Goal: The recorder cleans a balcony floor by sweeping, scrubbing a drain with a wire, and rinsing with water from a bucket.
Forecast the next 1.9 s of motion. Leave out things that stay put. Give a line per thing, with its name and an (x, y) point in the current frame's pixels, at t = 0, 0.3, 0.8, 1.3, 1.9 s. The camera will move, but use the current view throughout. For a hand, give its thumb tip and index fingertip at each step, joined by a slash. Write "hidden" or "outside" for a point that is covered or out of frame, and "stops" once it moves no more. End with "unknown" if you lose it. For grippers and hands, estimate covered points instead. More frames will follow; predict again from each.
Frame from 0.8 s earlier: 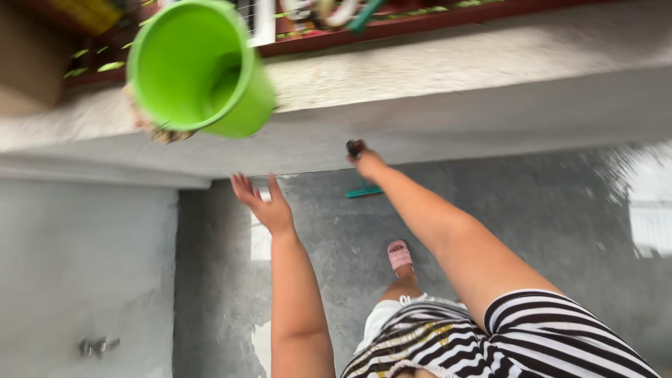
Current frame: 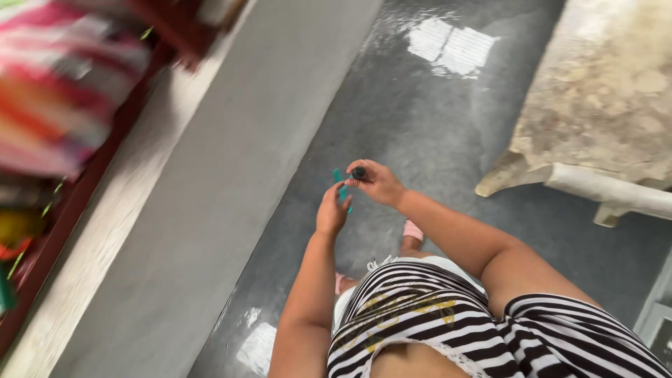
teal long-handled floor squeegee: (344, 187) (414, 131) (447, 73) (443, 28) (460, 29)
left hand: (350, 197)/(342, 182) (414, 155)/(409, 135) (452, 87)/(462, 75) (452, 59)/(461, 44) (376, 112)/(375, 105)
right hand: (347, 183)/(350, 172) (409, 146)/(411, 136) (480, 68)/(469, 76) (468, 68)/(460, 71) (472, 68)/(473, 62)

